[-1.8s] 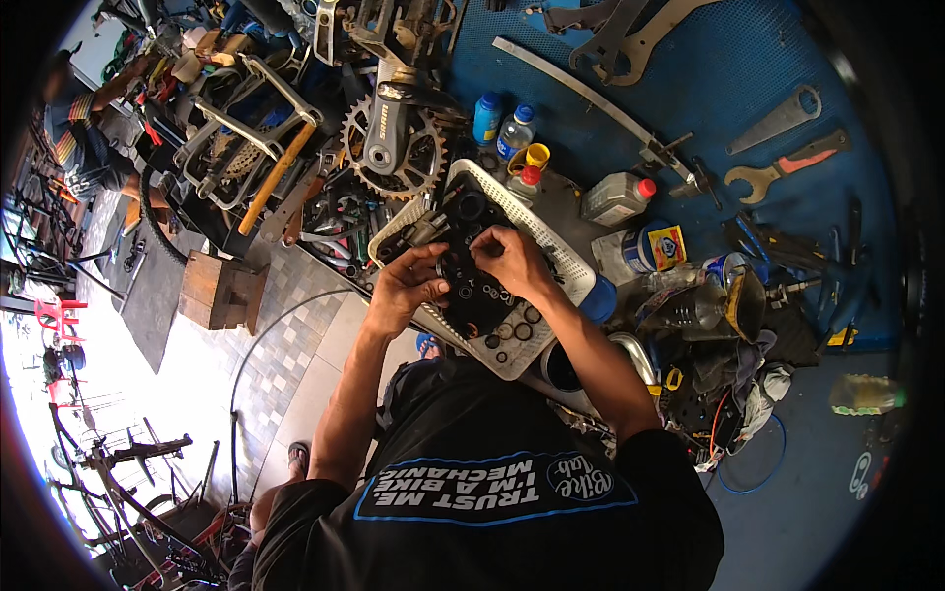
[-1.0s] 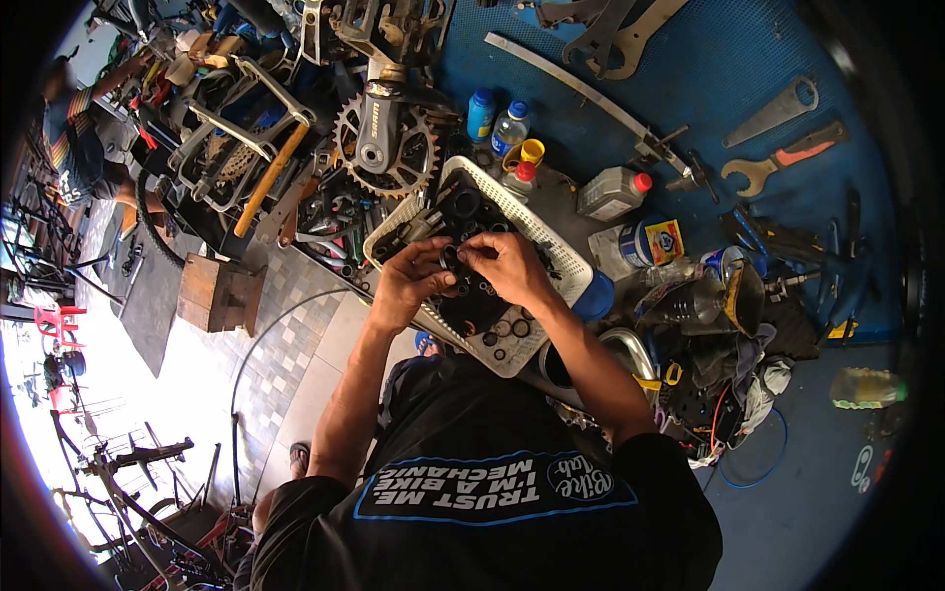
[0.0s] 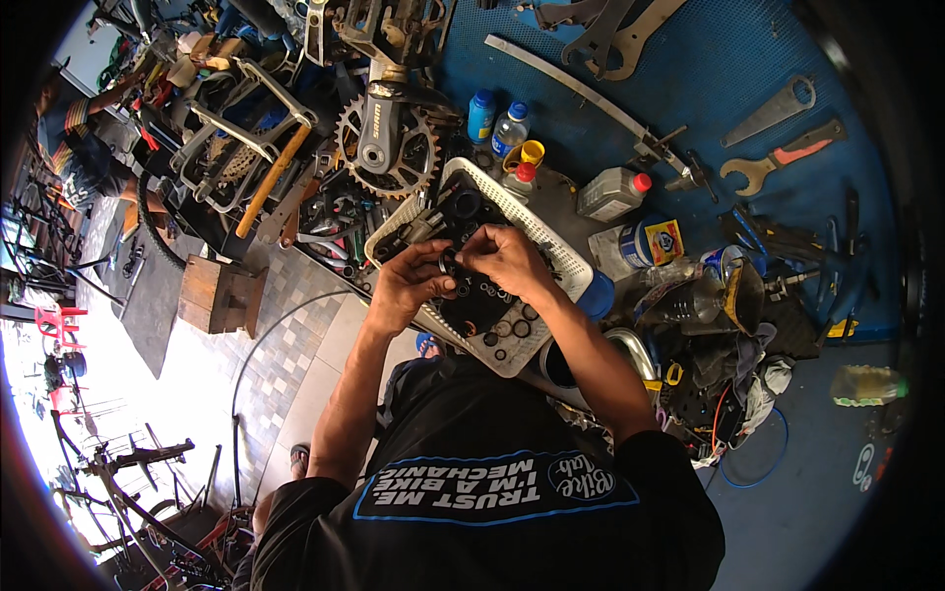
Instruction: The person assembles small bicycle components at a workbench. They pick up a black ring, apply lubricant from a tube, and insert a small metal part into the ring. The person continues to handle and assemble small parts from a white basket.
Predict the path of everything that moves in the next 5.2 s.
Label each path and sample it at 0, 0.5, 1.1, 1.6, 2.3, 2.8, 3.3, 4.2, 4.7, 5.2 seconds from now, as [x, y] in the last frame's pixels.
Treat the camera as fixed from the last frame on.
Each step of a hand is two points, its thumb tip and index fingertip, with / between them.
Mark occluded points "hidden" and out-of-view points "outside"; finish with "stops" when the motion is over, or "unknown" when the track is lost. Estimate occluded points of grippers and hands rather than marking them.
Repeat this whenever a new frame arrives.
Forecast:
black ring-shaped hub part with silver band: [447, 262] [446, 262] [425, 262] [426, 262] [428, 264] stops
left hand: [452, 282]/[448, 244] [448, 282]/[444, 245] [431, 281]/[420, 244] [430, 283]/[419, 244] [416, 278]/[417, 246] [433, 282]/[427, 243] stops
right hand: [459, 258]/[467, 256] [456, 258]/[463, 251] [478, 267]/[482, 261] [476, 266]/[480, 265] [472, 269]/[479, 261] [452, 255]/[457, 251] [446, 258]/[454, 253] [479, 270]/[485, 263] stops

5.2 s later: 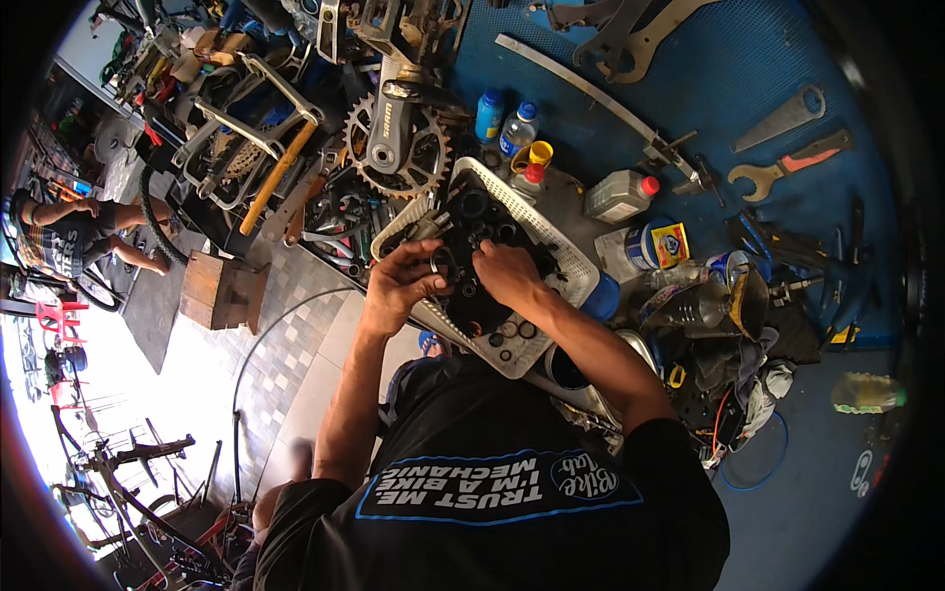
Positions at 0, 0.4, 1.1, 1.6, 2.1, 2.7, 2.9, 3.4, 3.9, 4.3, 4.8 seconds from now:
black ring-shaped hub part with silver band: [442, 266] [438, 265] [450, 265] [449, 268] [432, 265] [439, 267] [439, 268] [436, 275] [398, 273] [415, 268] [439, 260]
left hand: [443, 283]/[436, 246] [439, 285]/[433, 248] [457, 287]/[447, 246] [454, 291]/[446, 251] [436, 285]/[426, 248] [441, 287]/[431, 251] [441, 289]/[433, 253] [435, 295]/[427, 258] [400, 293]/[385, 253] [414, 288]/[402, 246] [433, 278]/[428, 237]
right hand: [488, 271]/[487, 263] [478, 265]/[482, 255] [457, 260]/[467, 257] [460, 262]/[471, 262] [487, 272]/[489, 266] [453, 267]/[459, 259] [451, 267]/[459, 258] [451, 271]/[462, 265] [543, 226]/[549, 223] [598, 252]/[605, 255] [709, 364]/[709, 369]

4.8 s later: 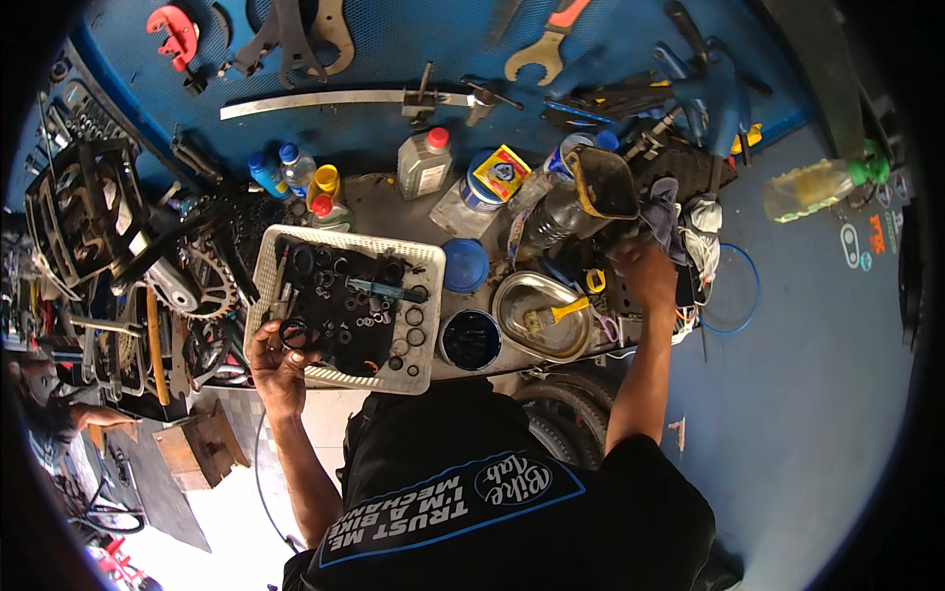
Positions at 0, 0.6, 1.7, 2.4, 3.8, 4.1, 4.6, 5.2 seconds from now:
black ring-shaped hub part with silver band: [295, 335] [299, 330] [286, 355] [291, 344] [295, 332] [300, 330] stops
left hand: [300, 354]/[276, 322] [307, 346]/[282, 313] [289, 373]/[270, 345] [297, 363]/[275, 333] [309, 349]/[282, 323] stops
right hand: [613, 254]/[618, 256] [630, 233]/[632, 233] [343, 306]/[345, 298] [348, 310]/[348, 299] [307, 324]/[311, 316] stops

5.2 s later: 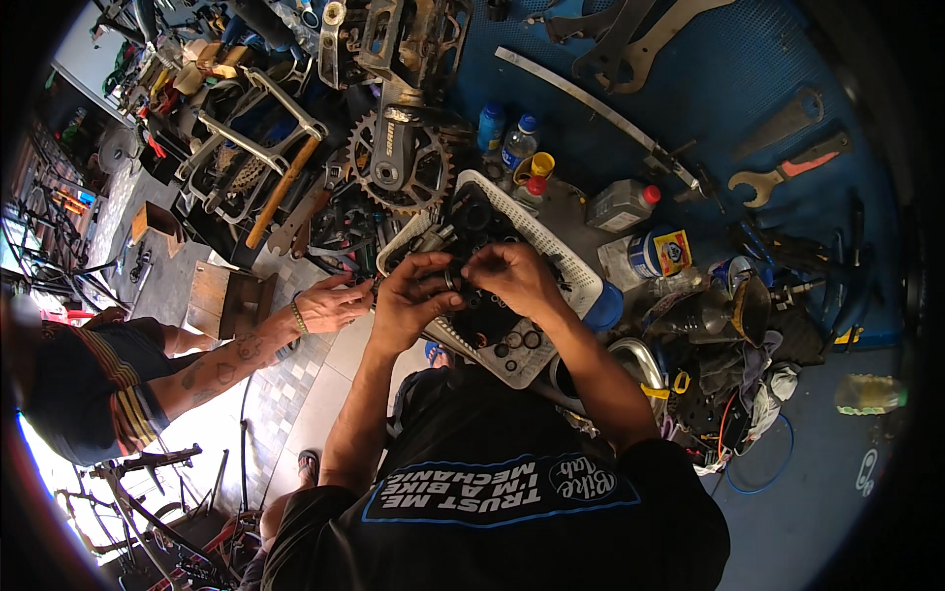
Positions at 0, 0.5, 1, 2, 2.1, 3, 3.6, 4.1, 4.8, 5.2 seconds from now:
black ring-shaped hub part with silver band: [453, 278] [455, 277] [434, 274] [432, 287] [432, 287] [456, 274] [462, 269] stops
left hand: [454, 299]/[445, 259] [454, 297]/[447, 258] [436, 290]/[422, 253] [431, 307]/[419, 267] [432, 309]/[420, 269] [465, 298]/[447, 258] [469, 296]/[451, 258] stops
right hand: [465, 273]/[470, 272] [466, 268]/[473, 266] [485, 255]/[485, 250] [479, 281]/[482, 274] [479, 282]/[482, 275] [470, 273]/[476, 264] [476, 267]/[477, 264] [477, 274]/[478, 269] stops

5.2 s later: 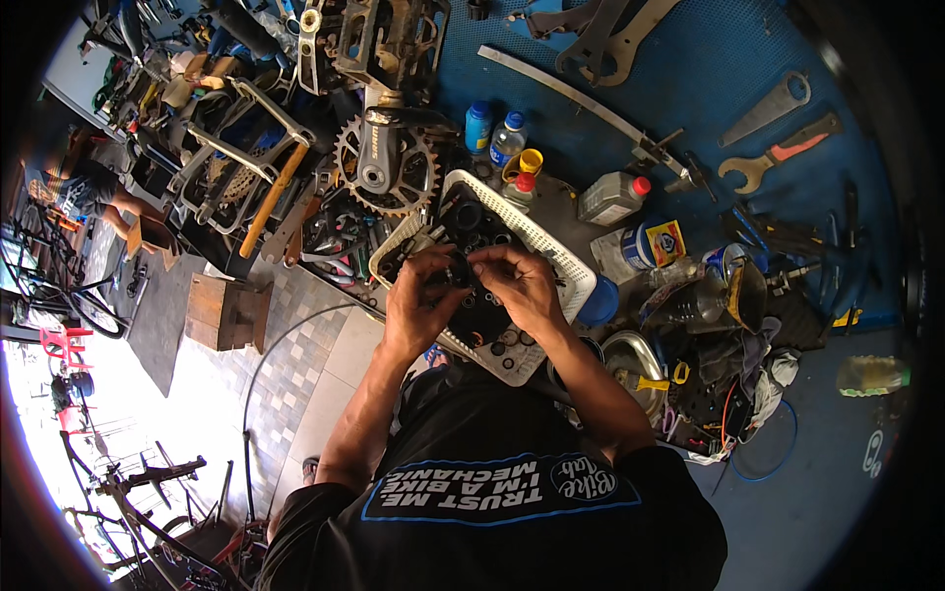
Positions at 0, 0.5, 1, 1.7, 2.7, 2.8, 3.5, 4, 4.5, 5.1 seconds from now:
black ring-shaped hub part with silver band: [458, 270] [467, 268] [466, 269] [465, 274] [464, 276] [465, 276] [454, 272] [413, 274] [426, 279] [434, 279]
left hand: [467, 294]/[447, 260] [467, 294]/[458, 263] [465, 295]/[455, 265] [465, 296]/[454, 267] [469, 300]/[452, 272] [470, 301]/[452, 270] [462, 296]/[436, 254] [421, 295]/[399, 260] [421, 296]/[409, 263] [421, 284]/[423, 263]
right hand: [477, 274]/[471, 264] [479, 283]/[479, 244] [477, 280]/[478, 243] [473, 273]/[470, 270] [474, 272]/[472, 269] [474, 268]/[471, 270] [477, 266]/[475, 272] [482, 276]/[485, 270] [481, 278]/[484, 272] [477, 266]/[481, 256]

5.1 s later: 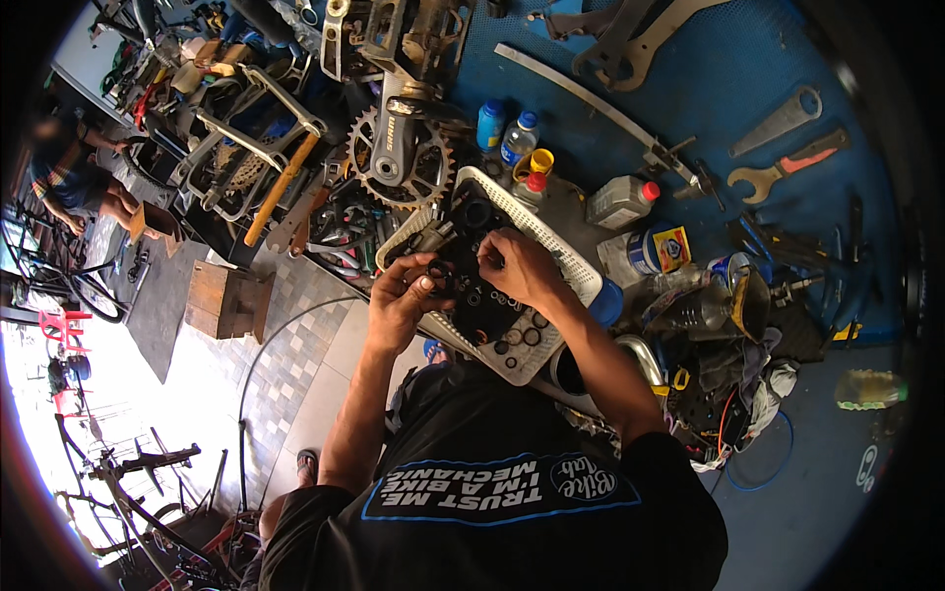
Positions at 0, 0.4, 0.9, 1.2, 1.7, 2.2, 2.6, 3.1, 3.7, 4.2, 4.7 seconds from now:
black ring-shaped hub part with silver band: [440, 275] [452, 273] [455, 274] [460, 272] [456, 272] [456, 273] [459, 275] [431, 270] [429, 273] [437, 275] [450, 272]
left hand: [427, 279]/[430, 258] [445, 277]/[447, 256] [445, 278]/[449, 257] [451, 279]/[454, 256] [451, 285]/[449, 256] [450, 289]/[448, 257] [456, 295]/[450, 257] [425, 286]/[417, 252] [415, 283]/[413, 251] [429, 297]/[425, 258] [449, 296]/[442, 253]
right hand: [483, 264]/[488, 254] [467, 279]/[472, 264] [471, 273]/[473, 261] [474, 272]/[476, 260] [477, 276]/[478, 265] [475, 278]/[473, 267] [472, 275]/[480, 267] [493, 243]/[496, 240] [484, 273]/[485, 269] [483, 273]/[485, 261] [467, 267]/[474, 262]

